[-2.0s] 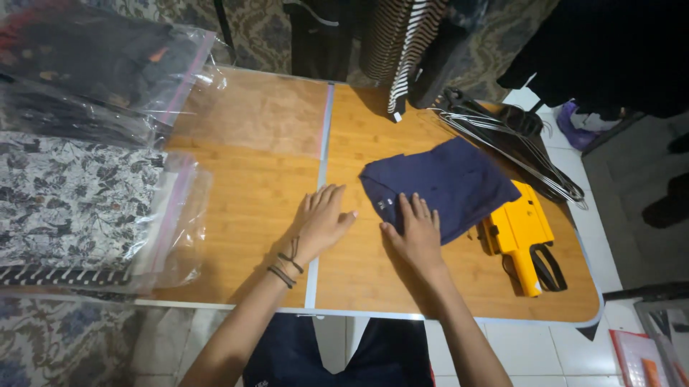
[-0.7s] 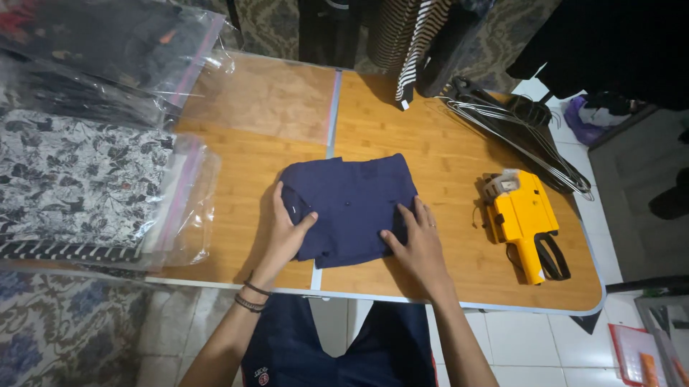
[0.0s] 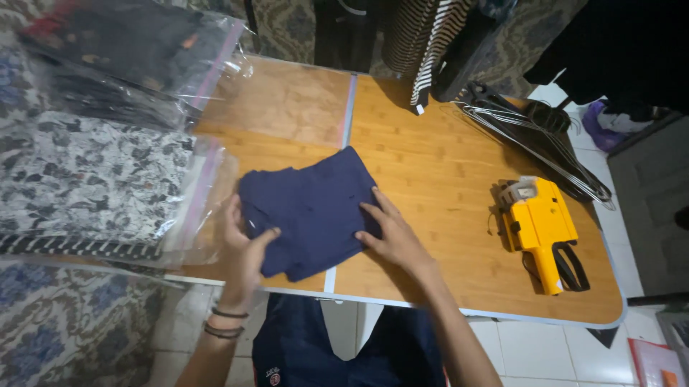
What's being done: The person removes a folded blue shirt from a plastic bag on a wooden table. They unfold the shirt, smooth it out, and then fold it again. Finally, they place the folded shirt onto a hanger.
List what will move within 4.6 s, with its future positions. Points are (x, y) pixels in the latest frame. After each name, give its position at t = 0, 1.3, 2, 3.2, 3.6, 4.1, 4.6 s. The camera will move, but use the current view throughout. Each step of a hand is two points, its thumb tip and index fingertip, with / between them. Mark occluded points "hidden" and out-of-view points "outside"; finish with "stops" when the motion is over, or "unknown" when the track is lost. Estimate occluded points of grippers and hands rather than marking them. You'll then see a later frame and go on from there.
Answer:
navy blue short-sleeved shirt: (310, 213) (382, 245) (403, 220) (392, 215) (390, 220) (392, 219) (390, 209)
left hand: (277, 230)/(237, 194) (310, 269)/(344, 255) (367, 160)/(365, 147) (389, 170)/(368, 144) (387, 173)/(370, 155) (403, 141)/(399, 121) (391, 139)/(388, 120)
right hand: (359, 236)/(365, 204) (418, 302)/(415, 285) (478, 180)/(476, 174) (420, 167)/(441, 154) (416, 176)/(437, 163) (411, 143)/(424, 124) (422, 144)/(438, 127)

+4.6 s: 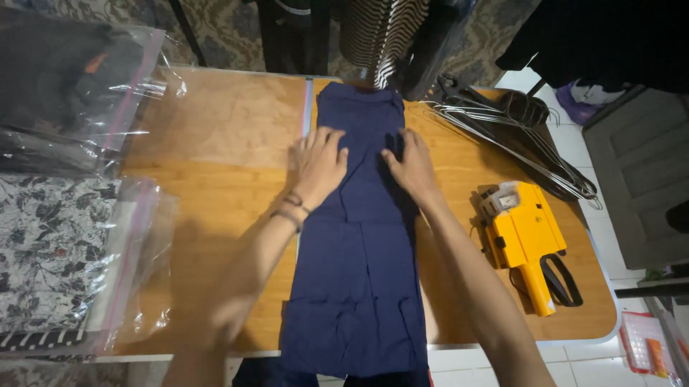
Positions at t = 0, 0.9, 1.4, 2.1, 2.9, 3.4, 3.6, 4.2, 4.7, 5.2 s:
navy blue short-sleeved shirt: (357, 228) (361, 225) (361, 226) (363, 226) (359, 221) (354, 228) (354, 235) (357, 255) (359, 234) (349, 225)
left hand: (348, 151)/(343, 130) (336, 189)/(312, 179) (332, 191)/(320, 186) (233, 130)/(236, 127) (236, 168)/(210, 140) (345, 338)/(341, 310) (343, 372)/(344, 349) (356, 339)/(345, 313) (301, 298)/(288, 267) (240, 313)/(217, 284)
right hand: (385, 151)/(402, 129) (413, 178)/(413, 163) (446, 145)/(442, 125) (522, 131)/(521, 113) (489, 158)/(496, 145) (383, 338)/(380, 307) (400, 347)/(396, 336) (419, 357)/(419, 345) (438, 288)/(446, 269) (459, 286)/(470, 274)

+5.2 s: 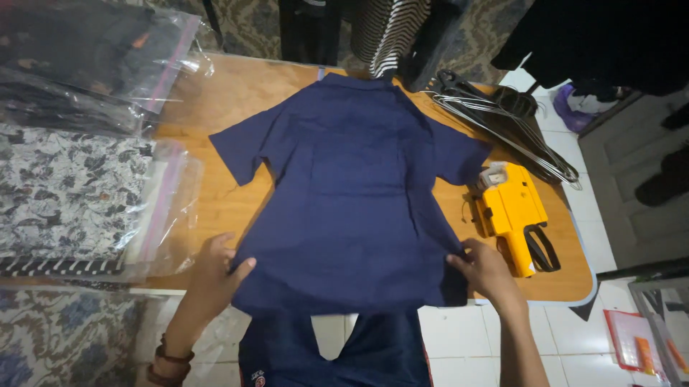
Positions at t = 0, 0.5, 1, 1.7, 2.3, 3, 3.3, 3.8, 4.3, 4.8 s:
left hand: (252, 262)/(233, 235) (278, 226)/(268, 206) (322, 197)/(302, 169) (272, 146)/(250, 130) (241, 124)/(227, 112) (327, 181)/(322, 154) (325, 185)/(317, 156) (325, 191)/(315, 157) (326, 137)/(316, 114) (332, 142)/(315, 116)
right hand: (449, 257)/(460, 248) (428, 222)/(448, 201) (386, 194)/(403, 170) (393, 185)/(414, 162) (394, 184)/(414, 162) (327, 219)/(339, 185) (370, 224)/(387, 195) (409, 230)/(429, 207) (337, 154)/(345, 128) (392, 157)/(408, 136)

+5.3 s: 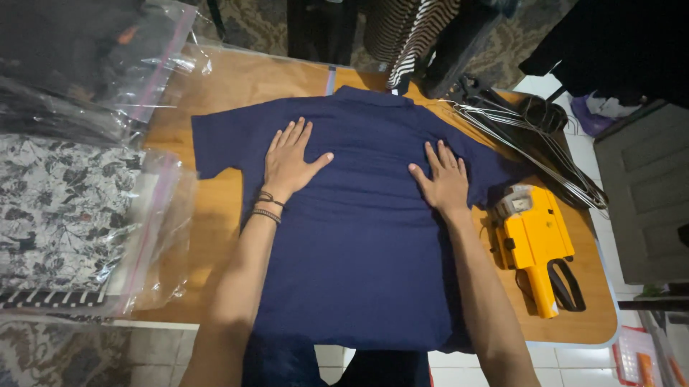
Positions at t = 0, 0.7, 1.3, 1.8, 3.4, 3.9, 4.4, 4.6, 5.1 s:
navy blue short-sleeved shirt: (361, 217) (356, 216) (358, 217) (355, 220) (356, 196) (376, 64) (390, 59) (339, 164) (333, 197)
left hand: (331, 156)/(308, 122) (306, 129)/(301, 107) (279, 118)/(272, 111) (301, 106)/(299, 91) (117, 171)/(113, 160) outside (79, 116)/(102, 87) (127, 215)/(148, 202) (173, 296)/(174, 268)
right hand: (411, 167)/(430, 142) (418, 151)/(432, 133) (444, 135)/(455, 134) (414, 132)/(436, 95) outside unknown

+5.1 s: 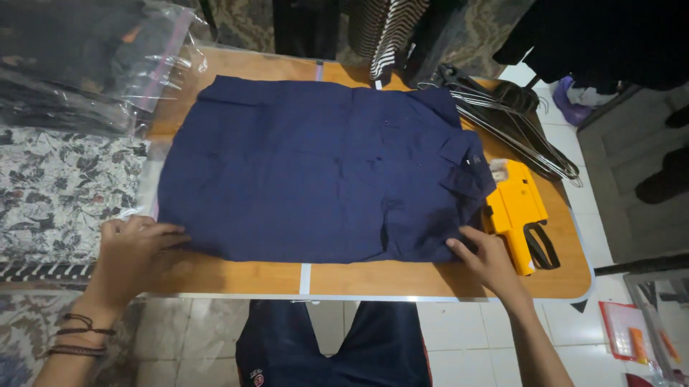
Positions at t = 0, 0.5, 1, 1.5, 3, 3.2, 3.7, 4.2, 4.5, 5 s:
navy blue short-sleeved shirt: (325, 172) (324, 177) (323, 180) (321, 172) (328, 179) (326, 178) (328, 179) (322, 180) (322, 179) (329, 192)
yellow price label gun: (517, 209) (517, 209) (517, 209) (517, 209) (519, 206) (519, 204) (522, 201) (527, 196) (531, 196) (530, 202)
left hand: (185, 263)/(185, 239) (181, 261)/(186, 247) (198, 257)/(199, 241) (265, 214)/(244, 183) (403, 256)/(408, 239) (446, 276)/(450, 257) (453, 277)/(454, 260) (449, 308)/(453, 268) (454, 307)/(460, 275) (418, 270)/(407, 234)
right hand: (450, 246)/(458, 239) (464, 301)/(455, 304) (452, 272)/(437, 258) (370, 235)/(385, 202) (507, 245)/(519, 228) (508, 238)/(524, 227) (521, 236)/(531, 222) (527, 231)/(538, 217) (501, 228)/(514, 209) (445, 234)/(460, 208)

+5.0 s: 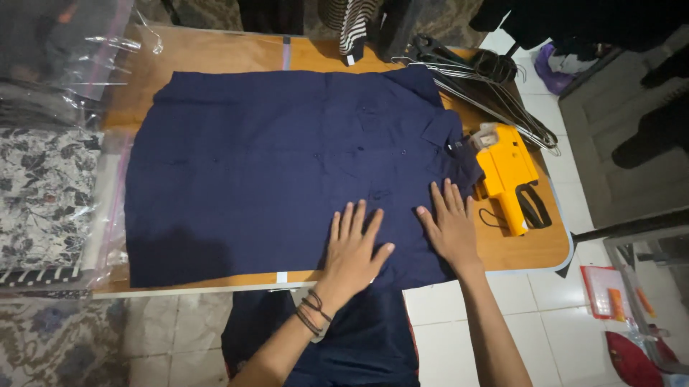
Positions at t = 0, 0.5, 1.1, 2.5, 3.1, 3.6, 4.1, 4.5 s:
navy blue short-sleeved shirt: (299, 174) (298, 178) (287, 187) (291, 176) (292, 179) (292, 180) (295, 176) (293, 175)
left hand: (393, 248)/(381, 213) (368, 259)/(355, 220) (357, 271)/(344, 229) (408, 70)/(395, 86) (403, 115)/(400, 105) (409, 120)/(410, 119) (402, 80)/(399, 66) (399, 49)/(394, 28)
right hand: (419, 211)/(435, 184) (421, 217)/(439, 189) (382, 235)/(395, 203) (374, 134)/(389, 115) (375, 134)/(388, 125) (375, 136)/(386, 132) (374, 138)/(389, 116) (374, 137)/(390, 114)

